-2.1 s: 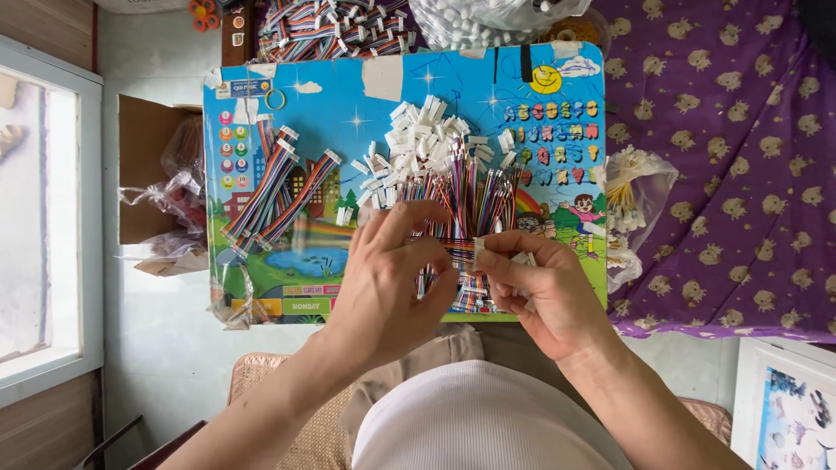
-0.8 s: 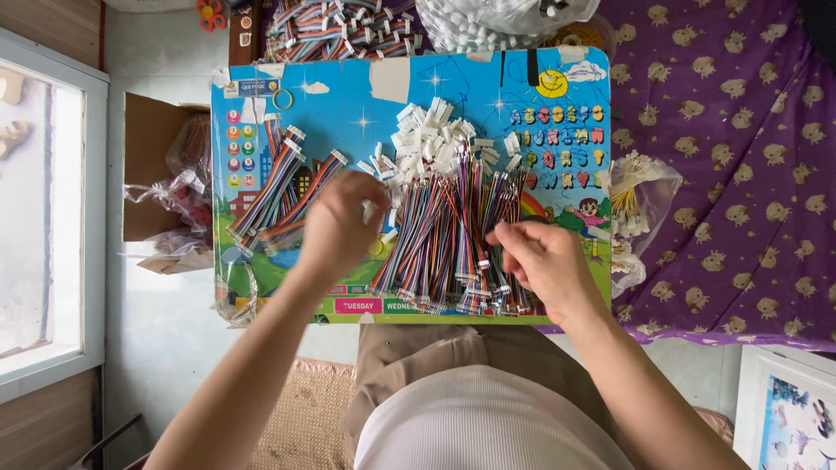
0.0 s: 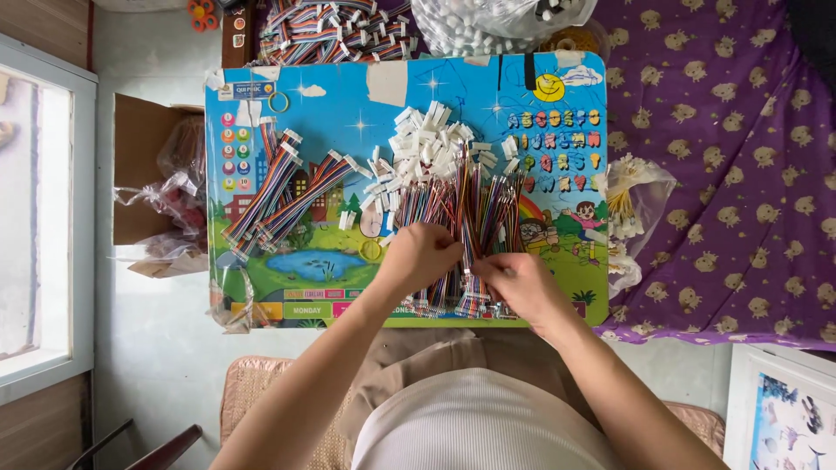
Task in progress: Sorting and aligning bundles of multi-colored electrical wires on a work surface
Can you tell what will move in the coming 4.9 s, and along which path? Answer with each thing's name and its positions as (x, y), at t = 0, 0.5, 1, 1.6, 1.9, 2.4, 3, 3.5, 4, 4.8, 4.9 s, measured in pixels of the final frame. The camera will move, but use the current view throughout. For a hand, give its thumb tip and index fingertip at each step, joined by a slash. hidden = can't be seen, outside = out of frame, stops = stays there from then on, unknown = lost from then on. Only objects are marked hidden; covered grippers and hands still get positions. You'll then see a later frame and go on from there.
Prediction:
multicolored wire ribbon: hidden (443, 242) (438, 246) (432, 232) (437, 240) (457, 246) (478, 210) (454, 218) (448, 246) (465, 329) (466, 330)
multicolored wire ribbon: hidden hidden hidden (426, 247) (431, 257) (438, 269) stops
left hand: (458, 247)/(451, 259) (441, 263)/(437, 281) (434, 290)/(428, 301) (470, 289)/(465, 309) (459, 276)/(469, 303) (404, 248)/(478, 266) (510, 287)/(522, 298) (480, 235)/(479, 258) (425, 176)/(444, 178) (519, 283)/(513, 305) (517, 281)/(503, 307)
right hand: (480, 268)/(477, 273) (476, 292)/(464, 299) (467, 293)/(469, 309) (478, 289)/(475, 309) (472, 302)/(473, 319) (479, 295)/(480, 314) (488, 295)/(486, 318) (486, 318)/(496, 336) (494, 336)/(520, 369) (511, 237)/(514, 265) (517, 232)/(501, 245)

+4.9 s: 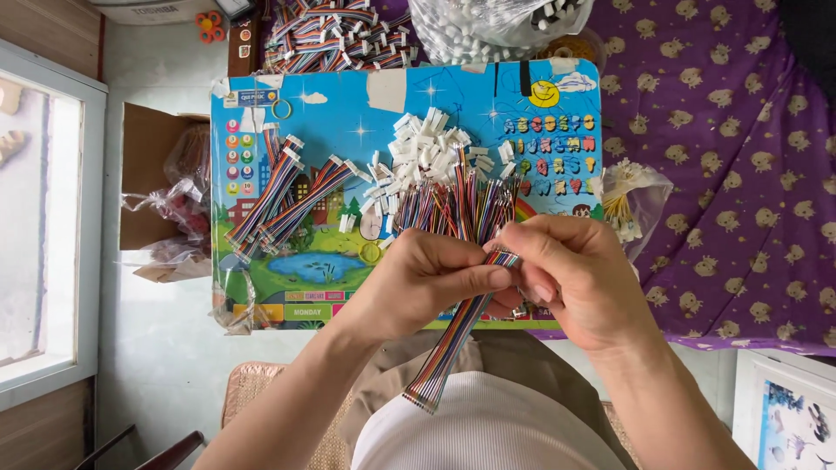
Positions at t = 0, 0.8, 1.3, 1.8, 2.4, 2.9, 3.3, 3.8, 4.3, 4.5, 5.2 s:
multicolored wire ribbon: (458, 329) (450, 312) (434, 317) (431, 348) (406, 333) (406, 329) (402, 329) (400, 328) (398, 325) (404, 322) (462, 305)
handful of white plastic connectors: hidden hidden (542, 275) (532, 319) (550, 324) (550, 324) (550, 325) (528, 298) stops
white plastic connector: hidden hidden hidden (484, 285) (497, 303) (495, 301) (494, 305) (488, 308) stops
left hand: (507, 280)/(495, 306) (498, 262)/(505, 280) (483, 261)/(490, 276) (497, 322)/(502, 330) (478, 324)/(479, 328) (479, 325)/(482, 328) (475, 321)/(476, 326) (473, 329)/(475, 329) (472, 323)/(473, 325) (474, 318)/(475, 321) (462, 311)/(464, 327)
right hand: (509, 233)/(494, 246) (516, 222)/(526, 295) (554, 250)/(501, 219) (502, 287)/(490, 269) (511, 308)/(491, 294) (511, 309)/(490, 294) (504, 307)/(484, 294) (498, 317)/(486, 304) (495, 312)/(482, 302) (493, 308)/(485, 297) (486, 312)/(483, 301)

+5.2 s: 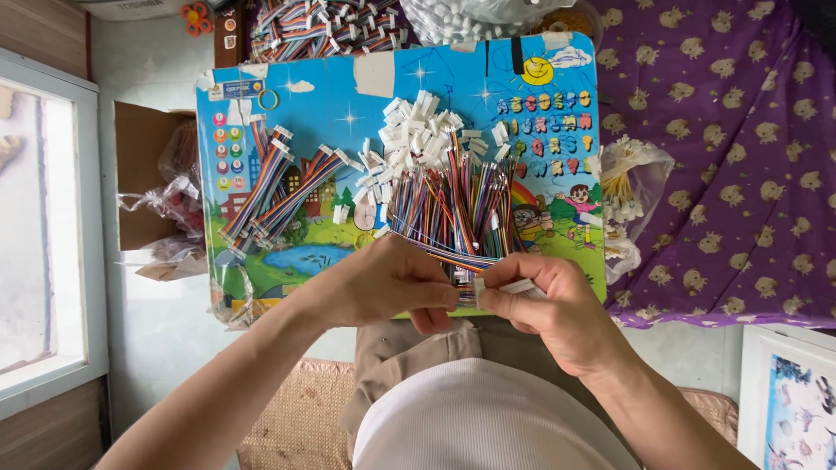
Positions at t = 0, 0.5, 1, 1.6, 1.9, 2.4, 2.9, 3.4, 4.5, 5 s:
multicolored wire ribbon: (455, 292) (456, 289) (420, 315) (443, 282) (316, 300) (332, 261) (345, 274) (313, 159) (284, 176) (284, 176)
multicolored wire ribbon: (441, 252) (441, 252) (441, 252) (441, 252) (441, 252) (442, 252) (443, 252) (443, 251) (419, 239) (444, 309)
white plastic connector: (479, 291) (472, 291) (468, 289) (467, 286) (467, 277) (478, 264) (474, 263) (327, 142) (319, 135) (319, 135)
left hand: (454, 298)/(458, 314) (452, 296)/(460, 315) (456, 297)/(459, 318) (440, 293)/(438, 315) (446, 281)/(425, 299) (457, 281)/(448, 272) (463, 270)/(452, 277) (328, 149)/(323, 144) (403, 162)/(422, 159) (507, 265)/(501, 278)
right hand: (480, 298)/(477, 287) (475, 302)/(470, 292) (473, 301)/(468, 289) (467, 294)/(464, 282) (469, 286)/(464, 273) (481, 270)/(472, 261) (479, 268)/(470, 260) (488, 275)/(498, 269) (469, 328)/(470, 347) (497, 216)/(475, 219)

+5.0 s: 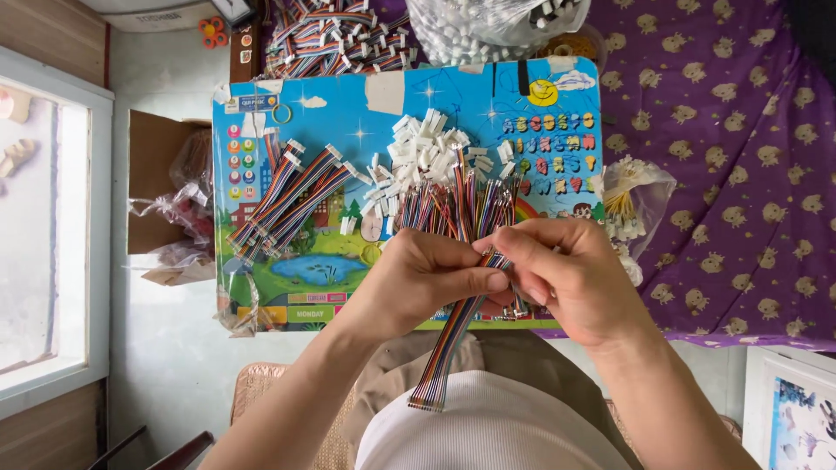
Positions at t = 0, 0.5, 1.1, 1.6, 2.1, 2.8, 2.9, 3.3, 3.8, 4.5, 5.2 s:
multicolored wire ribbon: (456, 328) (447, 330) (446, 325) (432, 323) (432, 339) (410, 334) (409, 332) (407, 332) (408, 327) (358, 353) (356, 355)
handful of white plastic connectors: hidden hidden hidden (542, 281) (549, 315) (556, 294) (556, 294) (554, 295) (552, 295) (548, 295) (543, 297)
left hand: (512, 284)/(506, 297) (528, 268)/(533, 273) (505, 264)/(515, 284) (482, 265)/(488, 285) (492, 302)/(491, 317) (483, 323)/(485, 330) (483, 324)/(485, 331) (482, 322)/(483, 330) (481, 321)/(481, 329) (477, 316)/(477, 337) (476, 309)/(473, 331)
right hand: (503, 236)/(482, 238) (502, 230)/(495, 227) (498, 236)/(485, 241) (546, 264)/(503, 234) (514, 281)/(499, 277) (508, 302)/(495, 297) (509, 303)/(494, 296) (510, 306)/(492, 297) (504, 302)/(492, 293) (497, 303)/(488, 297) (493, 302)/(488, 295)

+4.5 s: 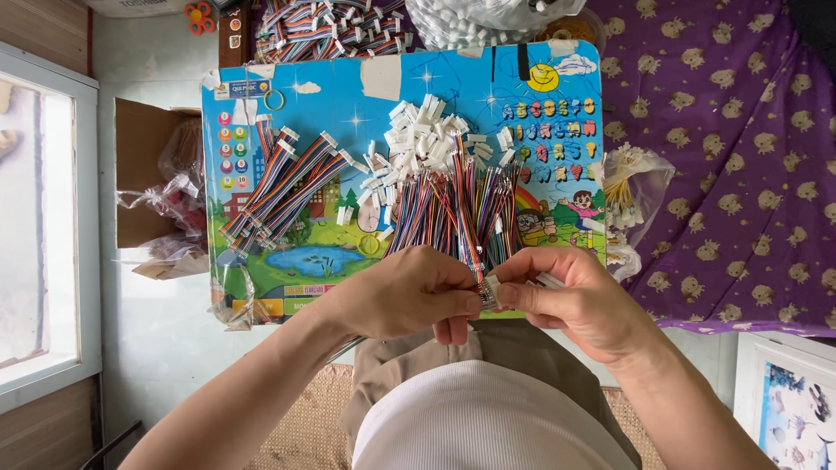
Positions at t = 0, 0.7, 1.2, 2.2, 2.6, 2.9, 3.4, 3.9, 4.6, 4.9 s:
multicolored wire ribbon: (357, 342) (355, 344) (357, 333) (474, 290) (491, 287) (503, 279) (499, 275) (491, 276) (335, 279) (332, 281)
white plastic connector: (492, 287) (489, 283) (488, 283) (517, 264) (519, 266) (518, 266) (511, 269) (506, 269) (491, 274) (489, 268)
left hand: (477, 303)/(477, 324) (476, 296)/(473, 319) (483, 296)/(486, 317) (516, 259)/(519, 279) (495, 252)/(497, 273) (496, 247)/(492, 274) (491, 259)/(479, 277) (481, 271)/(484, 297) (476, 274)/(471, 302) (478, 266)/(464, 292)
right hand: (497, 290)/(487, 284) (492, 289)/(488, 282) (494, 292)/(486, 283) (529, 273)/(520, 267) (528, 274)/(518, 268) (524, 272)/(515, 267) (520, 274)/(510, 271) (509, 275)/(501, 268) (492, 279)/(488, 273) (494, 276)/(488, 270)

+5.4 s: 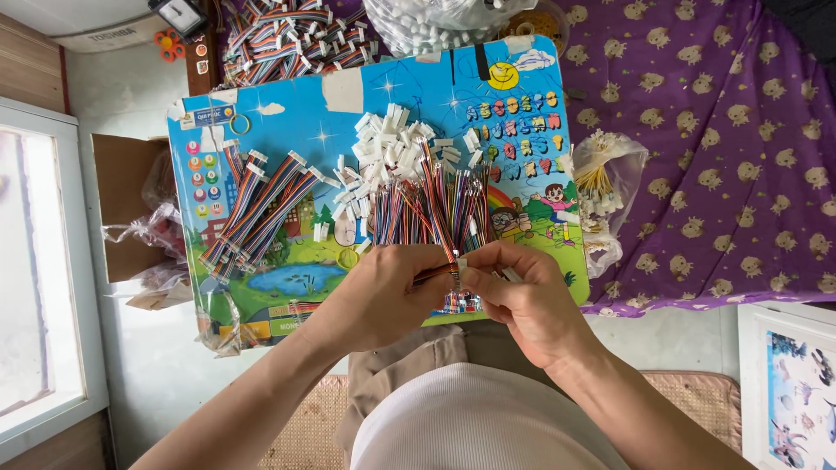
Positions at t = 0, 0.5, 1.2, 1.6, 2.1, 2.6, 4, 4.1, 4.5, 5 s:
multicolored wire ribbon: (428, 275) (301, 304) (332, 276) (300, 251) (280, 211) stops
multicolored wire ribbon: hidden hidden (439, 202) (439, 202) (432, 201) (397, 198) (338, 369) (327, 372) (320, 401) (349, 370)
handful of white plastic connectors: (513, 278) (514, 281) hidden hidden hidden (489, 306) hidden hidden hidden hidden
white plastic connector: (461, 269) (463, 279) (471, 264) (395, 221) (314, 175) stops
left hand: (446, 279)/(436, 296) (435, 278)/(429, 300) (456, 275)/(446, 282) (391, 229)/(397, 238) (376, 207)/(377, 204) (431, 252)/(430, 273) (431, 316)/(413, 341) (418, 319)/(400, 342) (419, 327)/(404, 351) (439, 294)/(432, 305)
right hand: (464, 276)/(460, 268) (462, 287)/(458, 279) (473, 266)/(466, 261) (471, 230)/(465, 237) (450, 267)/(457, 275) (461, 268)/(482, 318) (437, 270)/(426, 300) (442, 269)/(433, 312) (412, 263)/(414, 324) (439, 240)/(433, 257)

